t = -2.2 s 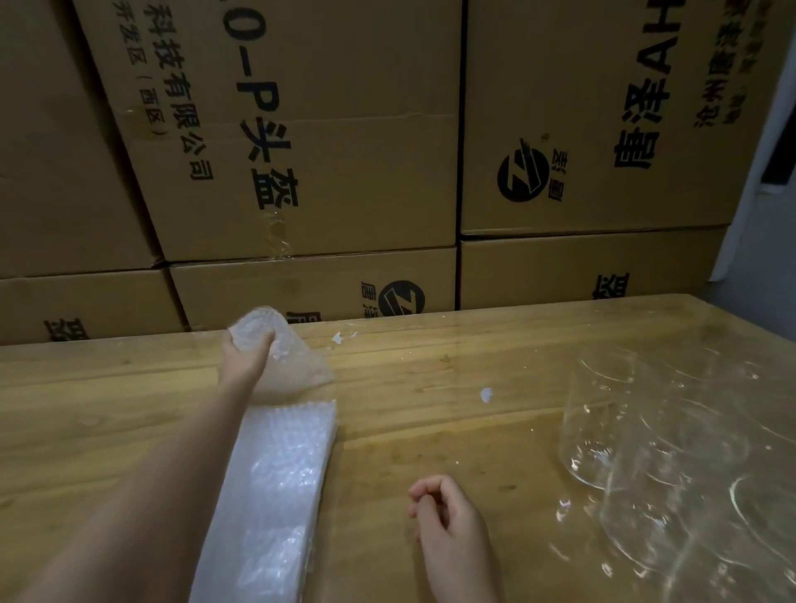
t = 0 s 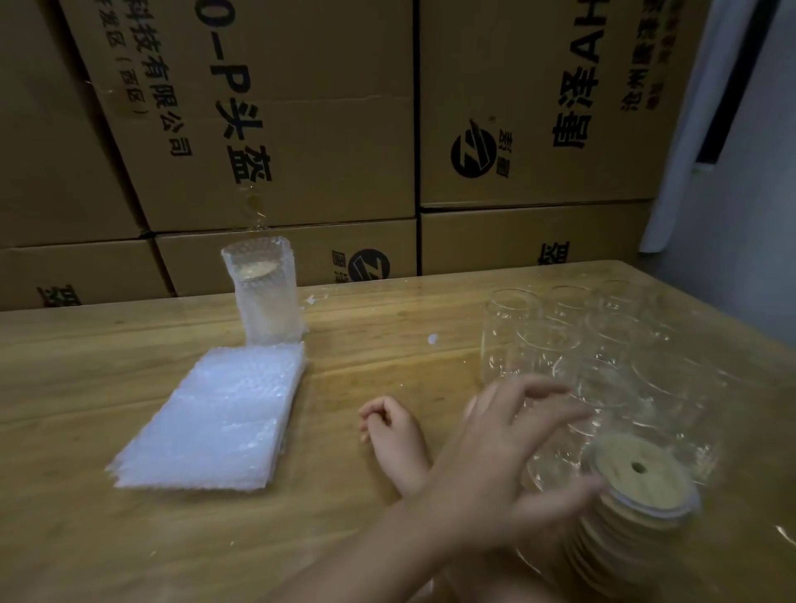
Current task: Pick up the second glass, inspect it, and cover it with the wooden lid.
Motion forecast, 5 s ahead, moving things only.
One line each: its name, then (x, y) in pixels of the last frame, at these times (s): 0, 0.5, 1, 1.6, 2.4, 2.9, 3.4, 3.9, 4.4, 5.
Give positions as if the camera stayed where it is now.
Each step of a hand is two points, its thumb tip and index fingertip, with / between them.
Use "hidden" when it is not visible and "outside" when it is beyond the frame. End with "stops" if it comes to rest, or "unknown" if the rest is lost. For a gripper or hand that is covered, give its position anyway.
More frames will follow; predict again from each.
clear drinking glass: (580, 433) (564, 432) (417, 353) (355, 396) (366, 384) (371, 380) (333, 380) (371, 406) (367, 380) (369, 366)
left hand: (592, 463)/(590, 399) (551, 435)/(531, 385) (401, 377)/(368, 341) (339, 364)/(319, 339) (352, 386)/(334, 353) (333, 371)/(333, 341) (299, 351)/(287, 326) (354, 371)/(332, 330) (343, 353)/(325, 316) (343, 362)/(310, 309)

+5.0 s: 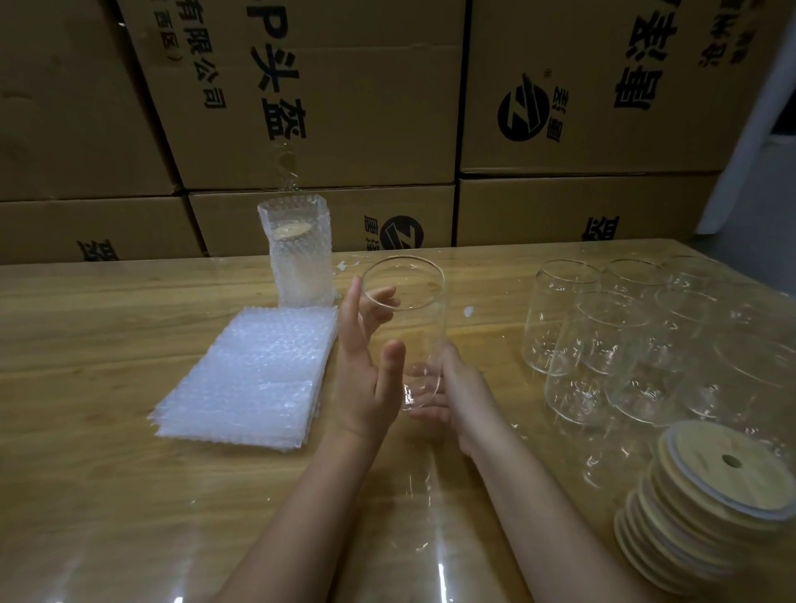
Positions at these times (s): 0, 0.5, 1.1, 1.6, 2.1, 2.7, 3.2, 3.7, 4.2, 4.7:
clear drinking glass: (407, 333) (430, 337) (435, 340) (419, 347) (401, 351) (390, 336) (411, 363) (396, 331) (361, 293) (390, 326)
left hand: (392, 324)/(356, 266) (457, 356)/(388, 277) (463, 362)/(393, 277) (438, 321)/(434, 292) (417, 316)/(412, 286) (404, 304)/(387, 271) (412, 303)/(429, 298) (373, 283)/(396, 272) (315, 283)/(314, 235) (379, 308)/(352, 270)
right hand: (434, 337)/(406, 372) (431, 344)/(404, 350) (421, 345)/(404, 340) (482, 304)/(447, 286) (406, 285)/(399, 262) (416, 272)/(419, 259) (408, 281)/(396, 258) (398, 272)/(399, 221) (397, 293)/(365, 309) (424, 285)/(382, 295)

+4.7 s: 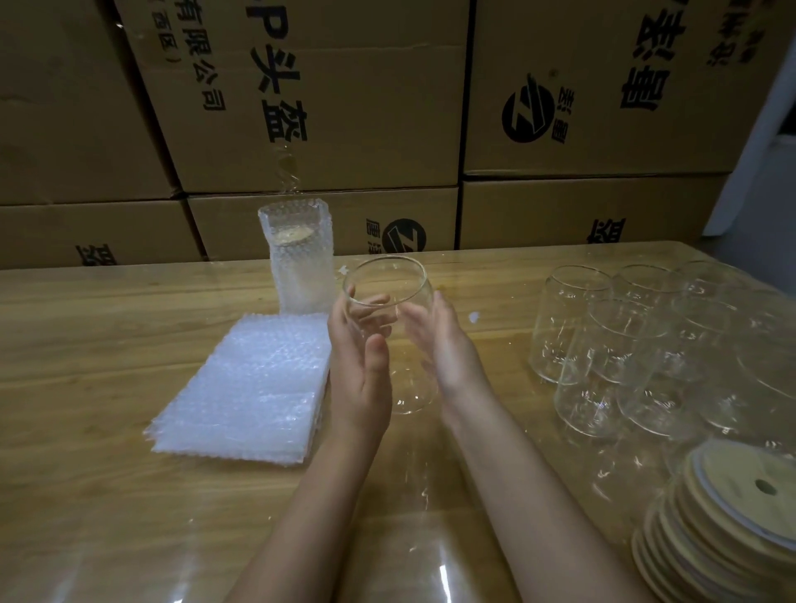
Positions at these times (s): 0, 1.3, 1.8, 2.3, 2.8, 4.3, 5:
clear drinking glass: (396, 336) (412, 363) (412, 363) (412, 363) (412, 363) (415, 368) (414, 370)
round wooden lid with hole: (761, 487) (761, 487) (541, 369) (398, 291) (413, 302) (413, 310) (413, 309)

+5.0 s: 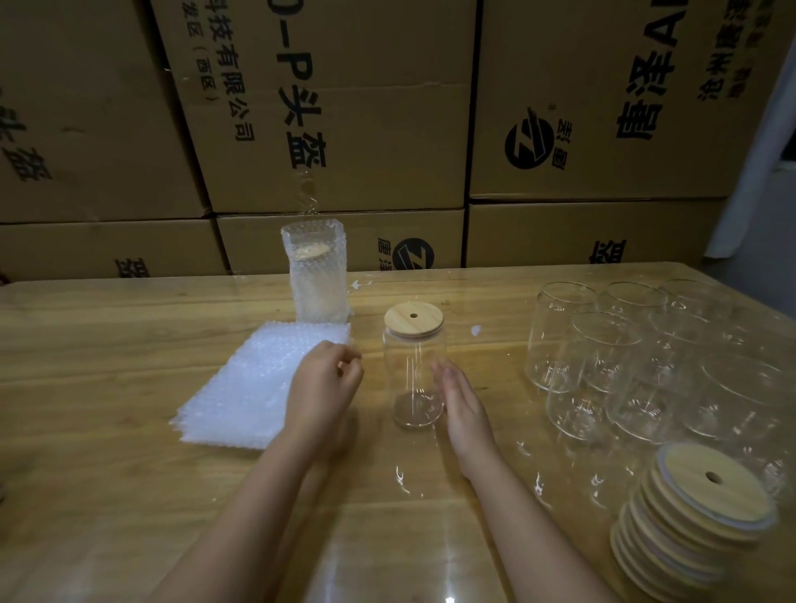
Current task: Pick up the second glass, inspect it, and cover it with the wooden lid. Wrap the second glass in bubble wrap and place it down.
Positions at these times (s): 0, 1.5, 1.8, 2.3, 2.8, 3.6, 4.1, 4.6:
bubble wrap pouch: (264, 382) (336, 289) (367, 268) (399, 291) (382, 274) (380, 300) (390, 331) (378, 305)
left hand: (355, 359)/(361, 360) (288, 286)/(284, 290) (293, 258)/(300, 262) (354, 338)/(351, 343) (299, 305)/(310, 301) (298, 322)/(281, 308) (400, 290)/(392, 317) (320, 280)/(339, 307)
right hand: (444, 366)/(431, 352) (450, 317)/(457, 289) (420, 291)/(423, 255) (496, 263)/(469, 272) (484, 270)/(477, 273) (463, 298)/(472, 270) (389, 297)/(394, 308) (432, 277)/(438, 291)

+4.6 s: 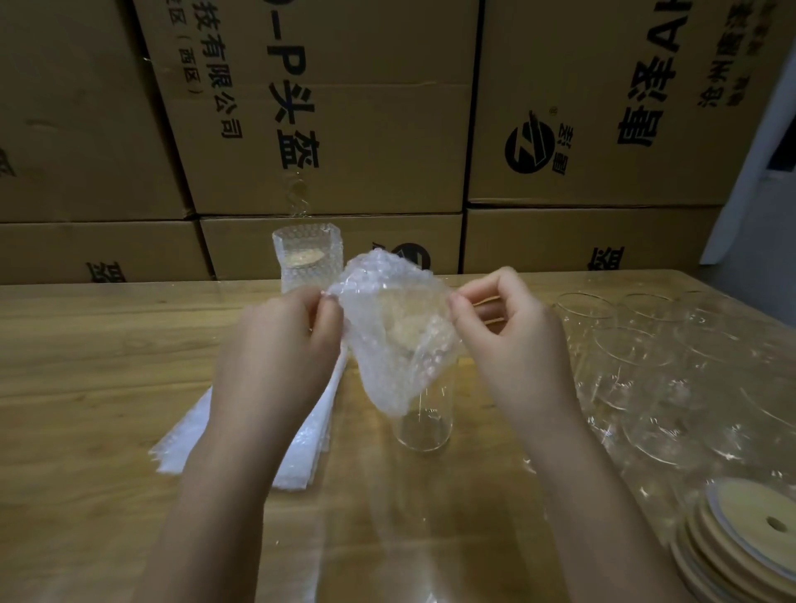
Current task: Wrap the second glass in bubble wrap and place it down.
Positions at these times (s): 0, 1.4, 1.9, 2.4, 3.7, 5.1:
clear drinking glass: (423, 394) (423, 394) (423, 394) (423, 394) (483, 220) (427, 387)
round wooden lid with hole: hidden hidden hidden hidden (601, 200) (428, 325)
bubble wrap pouch: (396, 328) (400, 318) (402, 315) (386, 354) (385, 354) (423, 403)
left hand: (323, 294)/(343, 325) (548, 401)/(537, 353) (491, 416)/(512, 364) (351, 293)/(343, 283) (365, 335)/(373, 284) (385, 327)/(392, 329)

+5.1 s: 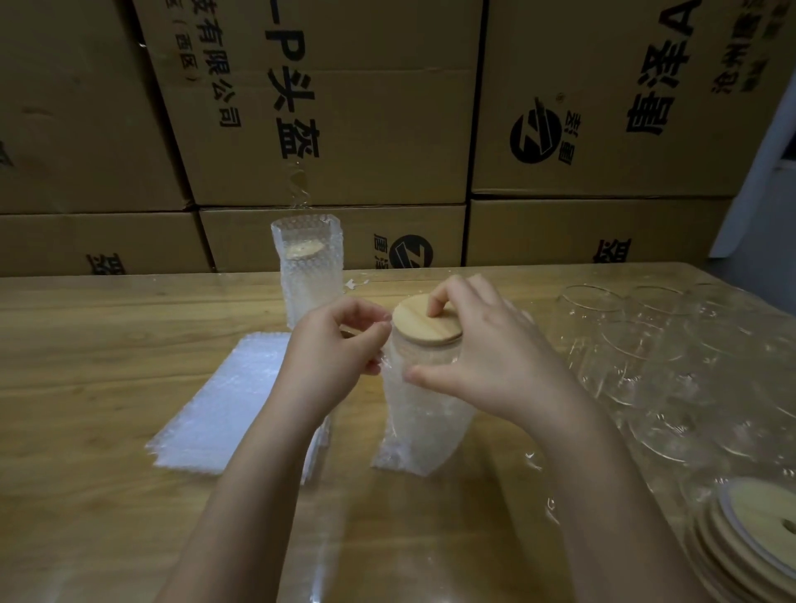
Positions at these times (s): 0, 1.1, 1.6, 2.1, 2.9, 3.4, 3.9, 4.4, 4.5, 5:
clear drinking glass: (427, 383) (417, 395) (419, 410) (414, 390) (411, 398) (412, 398) (410, 393) (390, 350) (387, 322) (370, 278)
round wooden lid with hole: (428, 318) (416, 333) (419, 353) (414, 326) (411, 341) (413, 337) (408, 333) (384, 290) (380, 263) (364, 236)
bubble wrap pouch: (423, 398) (418, 378) (417, 397) (413, 377) (411, 387) (410, 379) (408, 383) (390, 338) (386, 307) (370, 264)
left hand: (384, 320)/(391, 322) (351, 307)/(343, 292) (370, 359)/(378, 349) (347, 309)/(350, 310) (345, 333)/(349, 333) (430, 432)/(410, 335) (424, 397)/(410, 341) (409, 339)/(394, 308) (407, 304)/(382, 279) (394, 260)/(339, 238)
right hand: (396, 372)/(425, 317) (503, 272)/(472, 291) (483, 330)/(459, 336) (486, 297)/(468, 309) (469, 324)/(470, 329) (463, 312)/(471, 311) (471, 305)/(476, 298) (470, 368)/(463, 371) (467, 370)/(460, 373) (457, 371)/(451, 375)

